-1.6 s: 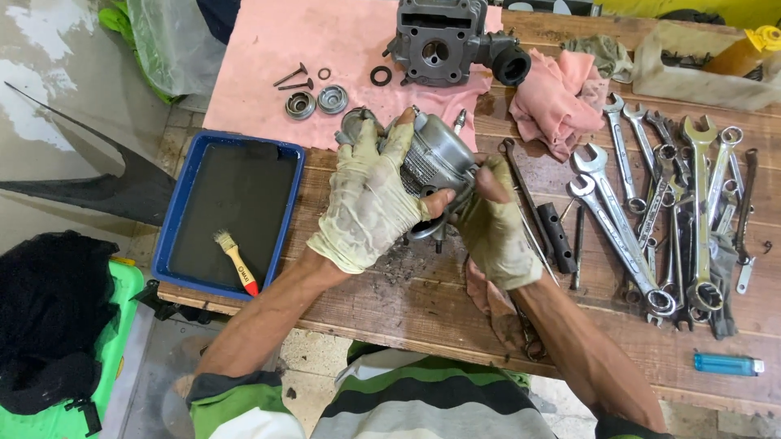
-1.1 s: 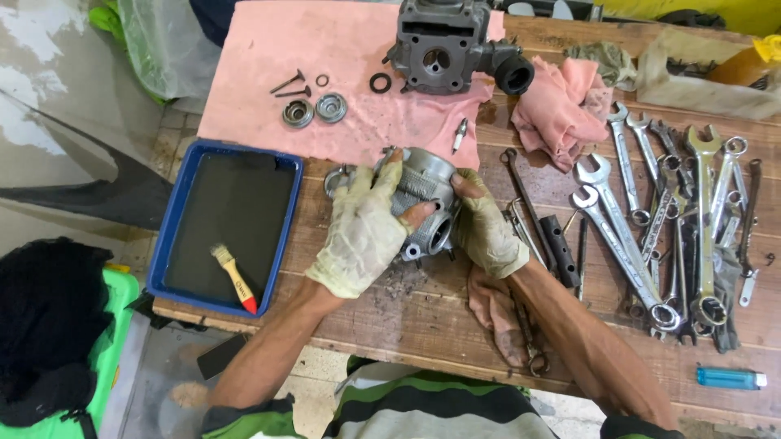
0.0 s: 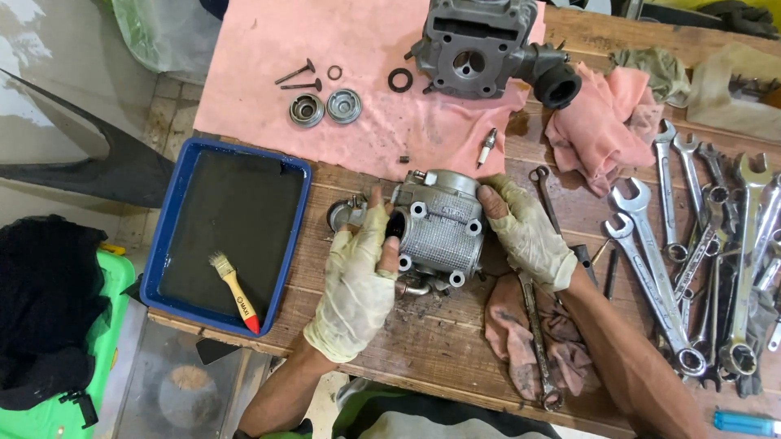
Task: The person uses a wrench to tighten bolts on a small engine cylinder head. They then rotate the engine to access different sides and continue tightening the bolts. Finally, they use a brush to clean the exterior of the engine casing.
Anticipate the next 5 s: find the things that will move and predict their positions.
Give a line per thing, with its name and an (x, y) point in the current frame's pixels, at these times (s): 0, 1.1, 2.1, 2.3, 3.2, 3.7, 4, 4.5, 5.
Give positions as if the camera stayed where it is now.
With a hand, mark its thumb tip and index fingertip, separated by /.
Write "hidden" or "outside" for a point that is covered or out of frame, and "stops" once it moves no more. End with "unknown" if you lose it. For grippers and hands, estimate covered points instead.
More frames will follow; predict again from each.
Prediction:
silver engine cylinder head: (437, 228) (425, 227) (422, 228) (418, 232) (447, 237) (447, 237) (457, 235) (454, 227) (455, 226)
round metal valve cap: (344, 106) (344, 106) (349, 108) (365, 132) (420, 235) (515, 255) (510, 257) (490, 260) (487, 261)
left hand: (395, 243)/(379, 195) (394, 273)/(368, 216) (392, 267)/(357, 214) (383, 271)/(339, 216) (397, 237)/(397, 234) (452, 254)/(468, 251) (442, 257)/(429, 211) (442, 252)/(435, 211) (440, 250)/(435, 211)
right hand: (481, 189)/(471, 194) (378, 124)/(379, 102) (337, 90)/(331, 76) (366, 161)/(348, 87) (427, 282)/(427, 195) (525, 299)/(529, 220) (513, 284)/(524, 230) (491, 281)/(496, 238) (487, 282)/(493, 237)

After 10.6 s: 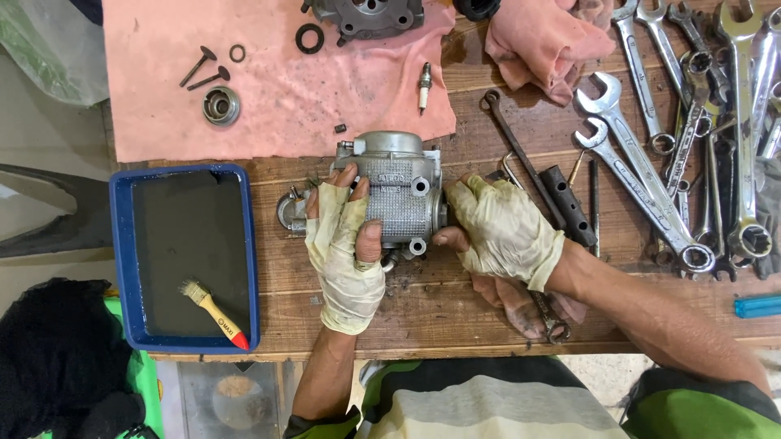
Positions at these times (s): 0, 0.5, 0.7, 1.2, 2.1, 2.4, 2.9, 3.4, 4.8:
large silver combination wrench: (648, 174) (648, 174) (648, 174) (648, 174) (648, 174) (670, 163) (688, 175) (659, 177) (549, 234)
left hand: (378, 222)/(367, 182) (378, 222)/(368, 181) (374, 222)/(369, 182) (371, 222)/(366, 182) (375, 226)/(370, 182) (379, 228)/(374, 185) (378, 231)/(372, 186) (375, 229)/(367, 186) (431, 242)/(393, 179)
right hand: (437, 240)/(441, 186) (440, 236)/(438, 188) (431, 241)/(442, 187) (436, 242)/(440, 185) (524, 170)/(533, 142) (623, 197)/(642, 177) (648, 189)/(667, 173) (622, 184)/(665, 185) (587, 82)/(600, 138)

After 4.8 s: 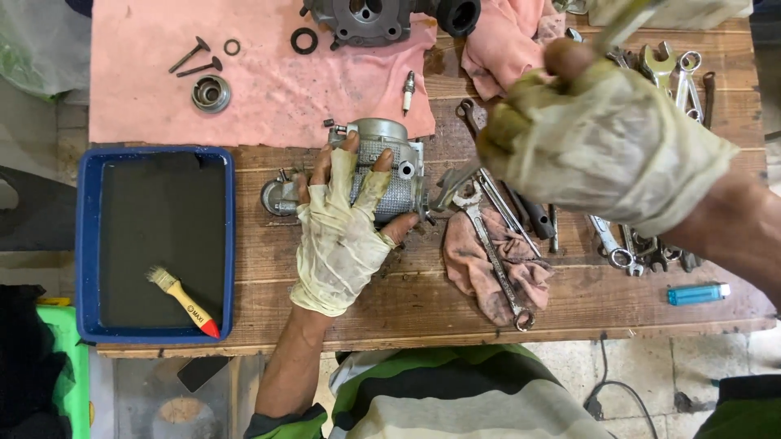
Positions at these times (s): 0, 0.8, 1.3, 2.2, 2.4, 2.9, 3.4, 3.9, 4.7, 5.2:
round metal valve cap: (422, 195) (424, 193) (424, 197) (423, 203) (423, 200) (423, 197) (423, 177) (424, 195) stops
large silver combination wrench: (555, 85) (410, 70) (414, 71) (431, 72) (431, 74) (431, 71) (419, 48) (418, 84) (446, 27) (547, 138)
left hand: (417, 218)/(387, 152) (419, 218)/(389, 153) (425, 230)/(390, 154) (415, 220)/(387, 150) (416, 221)/(386, 151) (418, 222)/(424, 176) (423, 220)/(423, 177) (419, 211)/(420, 164) (419, 217)/(422, 166) (420, 230)/(383, 155)
right hand: (556, 60)/(570, 92) (462, 41)/(412, 35) (423, 78)/(421, 90) (438, 88)/(430, 104) (431, 95)/(429, 105) (439, 74)/(429, 94) (447, 70)/(421, 43) (471, 59)/(467, 62) outside (559, 165)/(523, 95)

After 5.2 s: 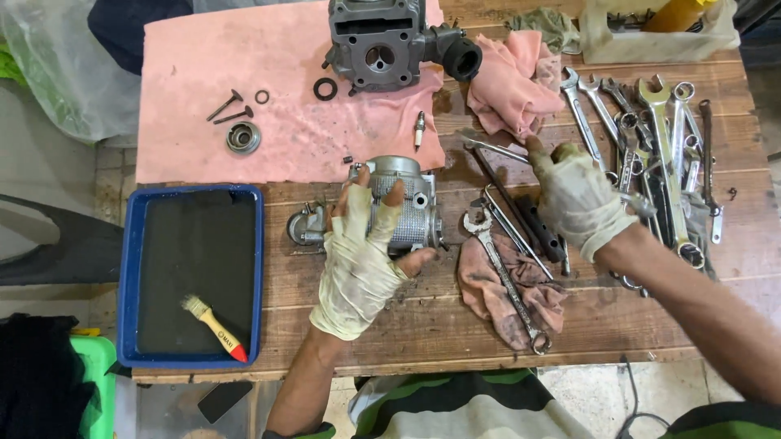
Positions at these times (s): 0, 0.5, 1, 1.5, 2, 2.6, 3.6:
silver engine cylinder head: (397, 210) (388, 213) (388, 211) (388, 211) (402, 225) (379, 231) (377, 231)
large silver combination wrench: (549, 166) (545, 182) stops
left hand: (433, 253)/(399, 187) (324, 228)/(281, 189) (322, 220)/(299, 195) (328, 211)/(311, 200) (370, 290)/(326, 245) (387, 320)/(350, 294) (302, 206)/(310, 175)
right hand: (563, 189)/(525, 128) (544, 206)/(538, 178) (406, 229)/(432, 174) (386, 227)/(424, 179) (412, 203)/(431, 181) (379, 198)/(369, 178) (403, 258)/(439, 200)

